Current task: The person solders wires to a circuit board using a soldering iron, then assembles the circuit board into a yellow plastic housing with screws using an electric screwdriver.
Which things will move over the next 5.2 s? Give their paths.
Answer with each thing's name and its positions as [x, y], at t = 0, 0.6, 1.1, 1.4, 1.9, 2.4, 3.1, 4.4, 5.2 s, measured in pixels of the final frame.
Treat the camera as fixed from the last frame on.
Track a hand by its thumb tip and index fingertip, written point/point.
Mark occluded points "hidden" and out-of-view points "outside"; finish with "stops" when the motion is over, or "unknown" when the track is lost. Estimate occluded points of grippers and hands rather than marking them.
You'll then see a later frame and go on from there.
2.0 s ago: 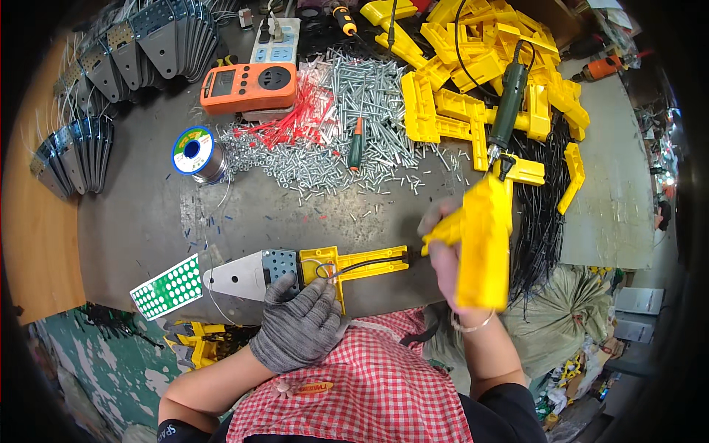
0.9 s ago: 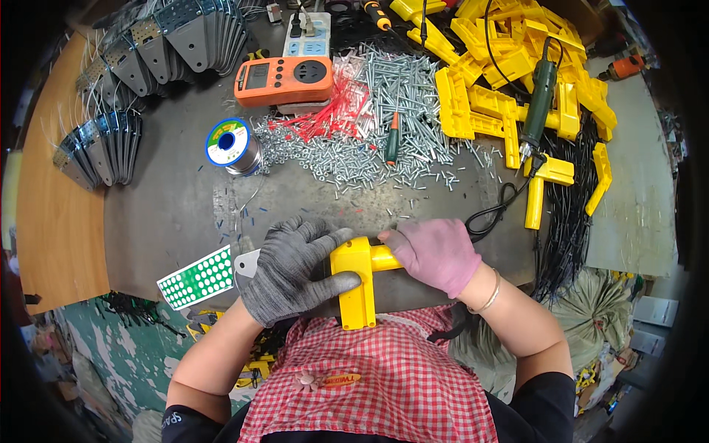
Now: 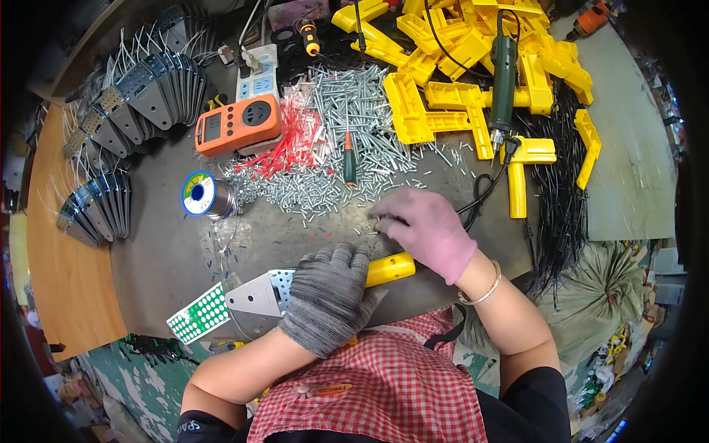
yellow housing cover: [379, 271] [329, 292] [329, 292] [329, 292] [329, 292] [330, 283] [333, 291] [381, 254] [325, 291]
heating tool with yellow body and cord: [286, 288] [291, 295] [291, 295] [291, 295] [291, 295] [305, 286] [307, 294] [275, 292] [291, 300]
left hand: [377, 289]/[364, 249] [341, 225]/[340, 216] [326, 351]/[326, 341] [339, 358]/[338, 346] [337, 359]/[337, 346] [333, 300]/[328, 254] [325, 262]/[321, 238] [362, 286]/[376, 241] [351, 223]/[364, 206]
right hand: [383, 230]/[386, 226] [387, 234]/[387, 229] [366, 221]/[365, 217] [343, 226]/[347, 218] [345, 288]/[339, 282] [366, 351]/[366, 347] [371, 229]/[373, 223] [430, 218]/[432, 208] [368, 291]/[369, 282]

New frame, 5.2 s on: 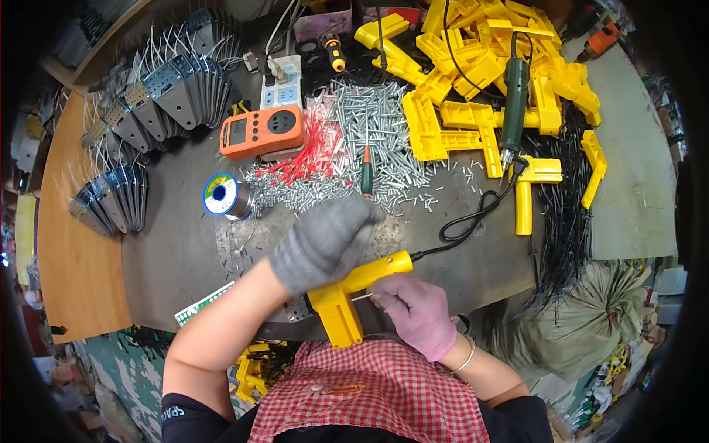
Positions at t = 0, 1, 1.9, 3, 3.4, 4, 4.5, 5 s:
yellow housing cover: [337, 297] [388, 267] [356, 334] [359, 329] [332, 296] [324, 290] [334, 304] [332, 305]
heating tool with yellow body and cord: [304, 303] [269, 296] [294, 293] [294, 291] [301, 294] [295, 294] [305, 288] [305, 289]
green electric screwdriver: [514, 105] [517, 94] [469, 264] [448, 428] [408, 407] [368, 409] [393, 274] [369, 299]
left hand: [366, 234]/[380, 217] [359, 295]/[375, 258] [395, 276]/[385, 254] [395, 270]/[389, 242] [335, 291]/[319, 261] [332, 296]/[316, 260] [343, 295]/[338, 260] [344, 294]/[335, 261]
right hand: [378, 298]/[380, 290] [505, 120]/[534, 99] [390, 287]/[404, 241] [375, 386]/[382, 364] [352, 378]/[354, 375] [321, 392]/[329, 386] [316, 295]/[307, 274] [306, 311]/[307, 287]

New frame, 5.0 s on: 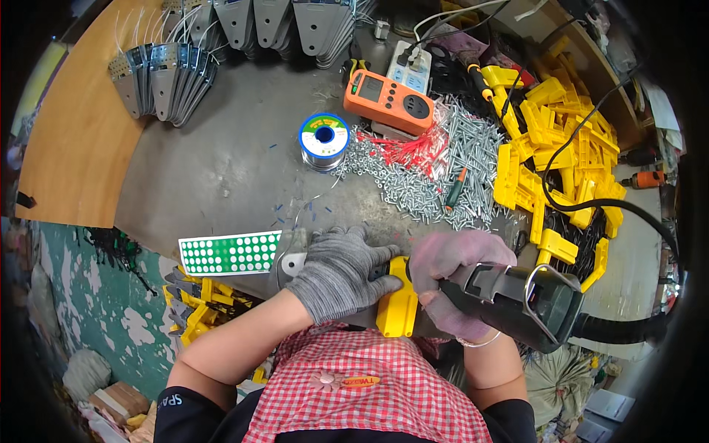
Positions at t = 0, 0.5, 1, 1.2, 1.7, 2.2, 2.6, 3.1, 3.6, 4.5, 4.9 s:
heating tool with yellow body and cord: [379, 270] [376, 286] [376, 286] [376, 286] [365, 287] [366, 288] [364, 287] [364, 287] [369, 289] [364, 287] [380, 281]
green electric screwdriver: [504, 297] [559, 245] [507, 261] [502, 265] [500, 263] [499, 266] [500, 264] [500, 265] [501, 266] [501, 265] [510, 264]
left hand: [394, 287]/[389, 252] [381, 202]/[380, 194] [379, 221]/[381, 210] [343, 265]/[345, 258] [348, 287]/[347, 280] [358, 290]/[350, 279] [353, 286]/[350, 280] [351, 285]/[350, 280] [360, 286]/[357, 281] [356, 285]/[354, 281] [377, 274]/[376, 271]
right hand: [412, 294]/[439, 272] [586, 238]/[570, 194] [530, 251]/[521, 239] [526, 254]/[517, 242] [527, 254]/[516, 238] [526, 258]/[520, 239] [529, 254]/[519, 237] [527, 253]/[519, 237] [532, 253]/[521, 235] [531, 255]/[522, 242] [541, 256]/[533, 240]

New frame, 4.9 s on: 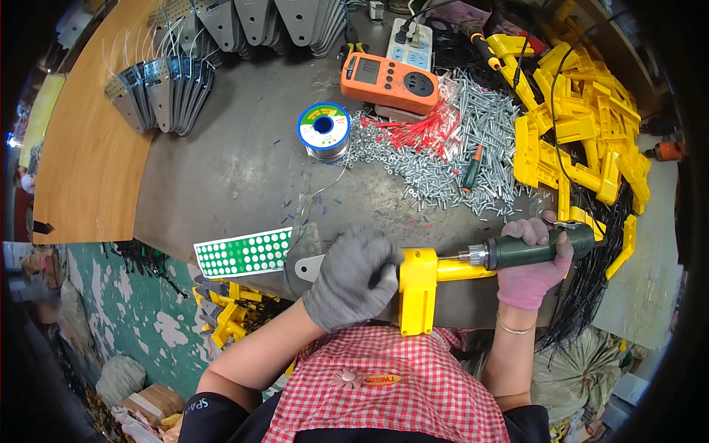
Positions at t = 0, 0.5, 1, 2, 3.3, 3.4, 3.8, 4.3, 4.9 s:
yellow housing cover: [421, 277] [408, 278] [404, 276] [405, 276] [401, 276] [395, 268] [404, 269] [304, 230] [289, 228]
heating tool with yellow body and cord: [398, 271] [375, 271] [371, 267] [373, 266] [366, 258] [357, 262] [365, 266] [302, 274] [269, 271]
green electric screwdriver: [534, 247] [526, 276] [523, 271] [523, 274] [571, 266] [576, 239] [568, 244] [558, 249] [558, 249]
left hand: [392, 265]/[390, 263] [388, 185]/[382, 177] [367, 293]/[358, 286] [370, 295]/[365, 286] [363, 309]/[370, 297] [390, 324]/[405, 317] [349, 337]/[370, 335] [264, 241]/[259, 202] [211, 277]/[192, 271]
right hand: [566, 237]/[557, 220] [559, 268]/[549, 247] [558, 264]/[547, 243] [558, 267]/[547, 246] [584, 251]/[596, 247] [576, 251]/[592, 235] [559, 220]/[568, 203] [431, 93]/[436, 81] [273, 318]/[266, 304]

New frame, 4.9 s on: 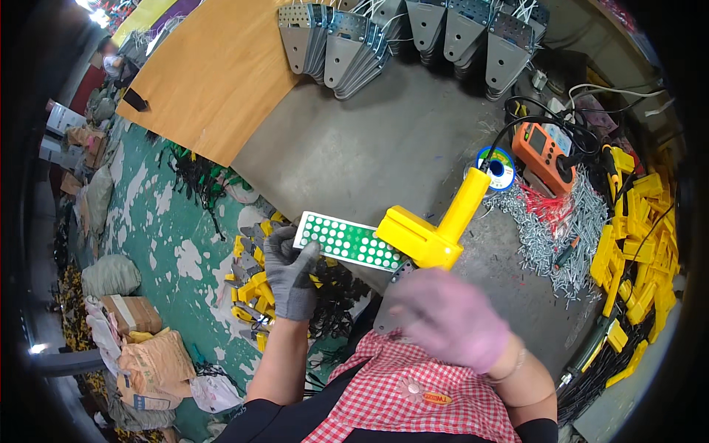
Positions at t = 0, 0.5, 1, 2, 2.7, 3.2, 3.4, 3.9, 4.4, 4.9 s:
yellow housing cover: [434, 235] [434, 235] [434, 235] [419, 242] [404, 252] hidden hidden hidden hidden hidden
green and white sticker sheet: [347, 240] [362, 274] [361, 282] [366, 247] stops
black round plastic collar: hidden hidden hidden hidden hidden hidden [570, 162] [568, 256] [511, 300] [519, 312]
grey heating plate with white wires: hidden hidden hidden hidden hidden hidden hidden [337, 53] [358, 67] [447, 90]
left hand: [315, 244]/[292, 228] [357, 294]/[354, 261] [367, 296]/[367, 278] [333, 242]/[303, 203] [405, 287]/[416, 231] [288, 282]/[289, 263] [290, 267]/[286, 252] [331, 87]/[305, 68] [375, 114]/[342, 82] [463, 138]/[452, 77]
right hand: [401, 313]/[402, 298] [386, 297]/[386, 293] [384, 292]/[385, 290] [439, 228]/[433, 221] [577, 180]/[594, 158] [573, 185]/[575, 180] [575, 154]/[571, 160] [557, 252]/[565, 250] [506, 317]/[516, 305] [512, 330]/[524, 315]

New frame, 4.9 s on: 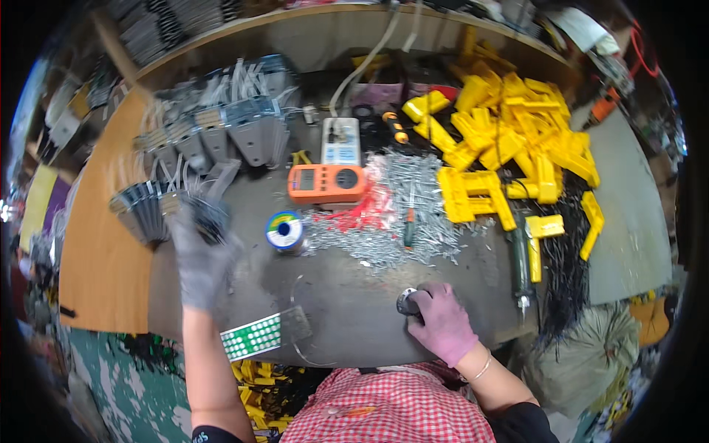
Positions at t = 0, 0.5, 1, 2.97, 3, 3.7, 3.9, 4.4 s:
black round plastic collar: [409, 302] [437, 295] [421, 309] [392, 331] [392, 331] [432, 320] [424, 316] [425, 309]
grey heating plate with white wires: [199, 216] [352, 329] [350, 330] [330, 338] [329, 338] [342, 336] [346, 341] hidden
yellow housing half shell: [485, 185] [485, 185] [485, 185] [471, 265] [473, 262] [481, 265] stops
left hand: [240, 231]/[208, 196] [415, 311]/[414, 301] [417, 322]/[404, 276] [403, 355]/[396, 293] [404, 356]/[397, 294] [392, 340]/[406, 328] [384, 332]/[396, 316] [385, 326]/[382, 307]
right hand: [416, 319]/[416, 301] [439, 312]/[447, 287] [418, 322]/[432, 281] [428, 330]/[429, 311] [428, 324]/[428, 301] [438, 341]/[441, 330] [422, 338]/[433, 323] [425, 326]/[438, 312]

